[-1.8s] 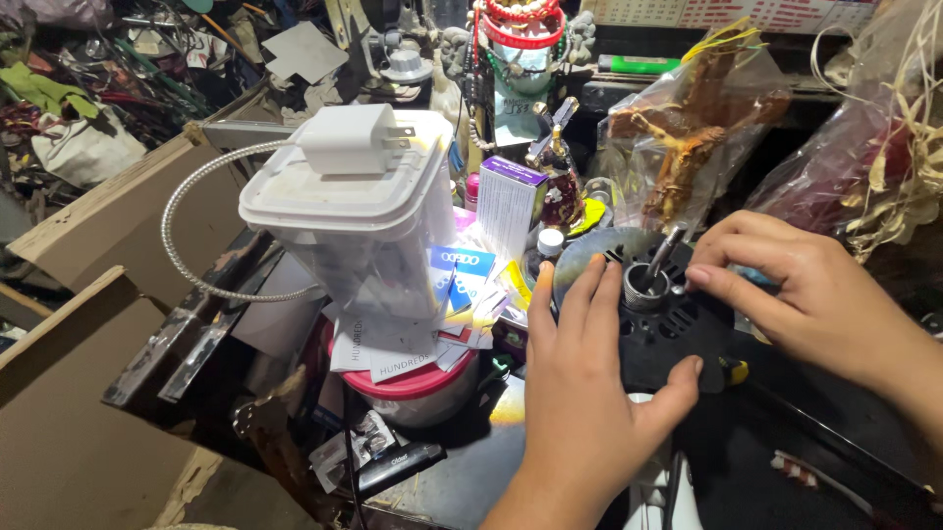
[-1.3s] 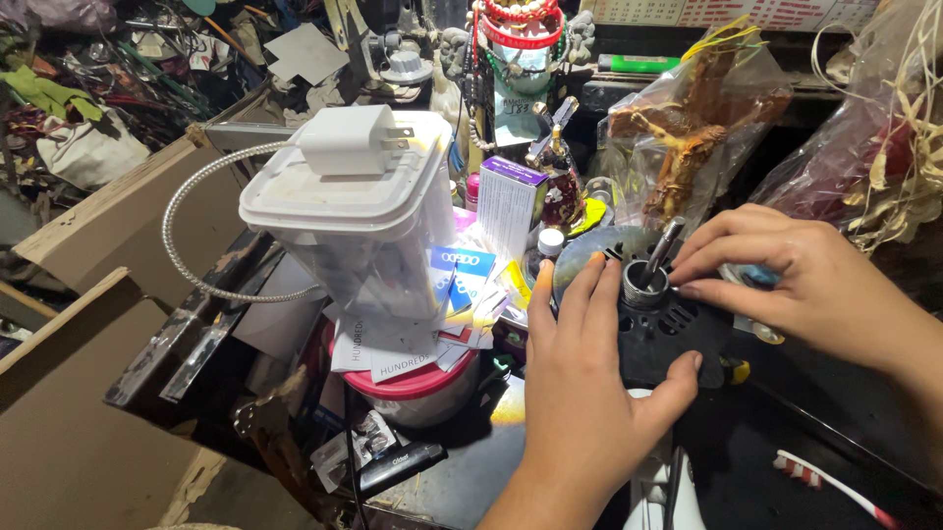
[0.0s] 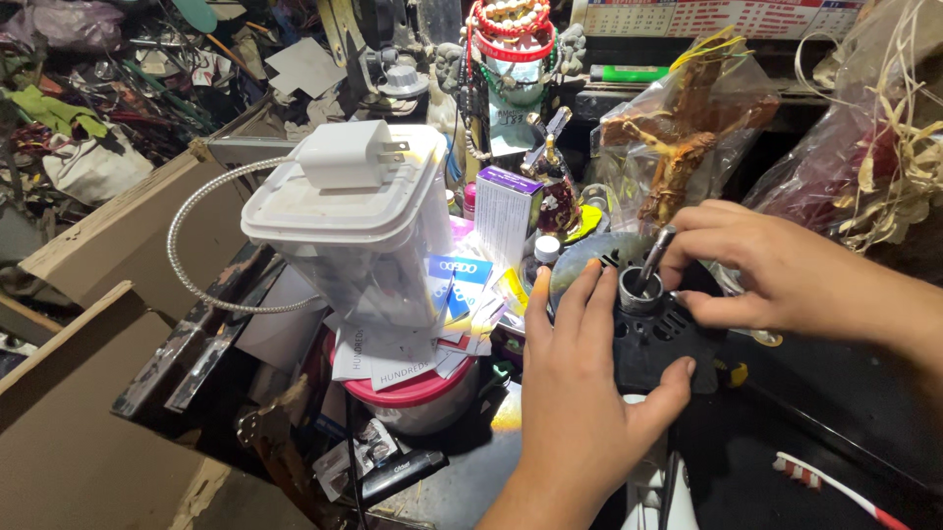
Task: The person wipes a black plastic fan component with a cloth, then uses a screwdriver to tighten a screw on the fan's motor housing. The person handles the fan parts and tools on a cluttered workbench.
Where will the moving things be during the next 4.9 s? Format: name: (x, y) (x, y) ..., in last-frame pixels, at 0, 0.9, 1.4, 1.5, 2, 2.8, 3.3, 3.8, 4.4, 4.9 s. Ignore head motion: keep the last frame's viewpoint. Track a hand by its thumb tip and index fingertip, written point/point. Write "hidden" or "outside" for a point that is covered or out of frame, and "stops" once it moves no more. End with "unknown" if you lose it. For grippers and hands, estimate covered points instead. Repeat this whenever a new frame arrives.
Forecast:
right hand: (690, 311)/(680, 287) (697, 308)/(678, 282) (694, 303)/(675, 245) (693, 302)/(677, 254) (688, 281)/(673, 239) (678, 293)/(675, 276) (684, 291)/(694, 283) (689, 307)/(684, 288) (751, 273)/(751, 281) (774, 420)/(772, 382)

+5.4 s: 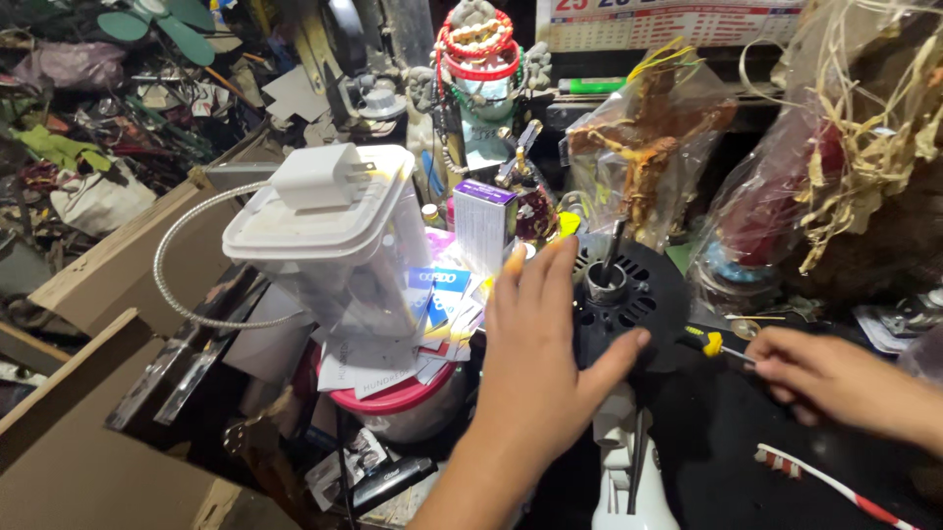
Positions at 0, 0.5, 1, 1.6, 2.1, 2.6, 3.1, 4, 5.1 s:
black and yellow screwdriver: (722, 349) (897, 50) (792, 48) (798, 64) (789, 64) (771, 64) (731, 67) (747, 63) (833, 66)
left hand: (640, 338)/(564, 241) (655, 290)/(631, 206) (637, 290)/(629, 266) (635, 291)/(631, 275) (634, 293)/(629, 276) (638, 293)/(632, 273) (654, 266)/(641, 252) (746, 74)/(751, 68) (814, 43)/(815, 4)
right hand: (755, 370)/(757, 368) (853, 155)/(827, 122) (744, 139)/(746, 121) (750, 153)/(750, 135) (743, 152)/(741, 134) (713, 160)/(716, 143) (688, 154)/(681, 139) (702, 182)/(688, 117) (736, 200)/(710, 183)

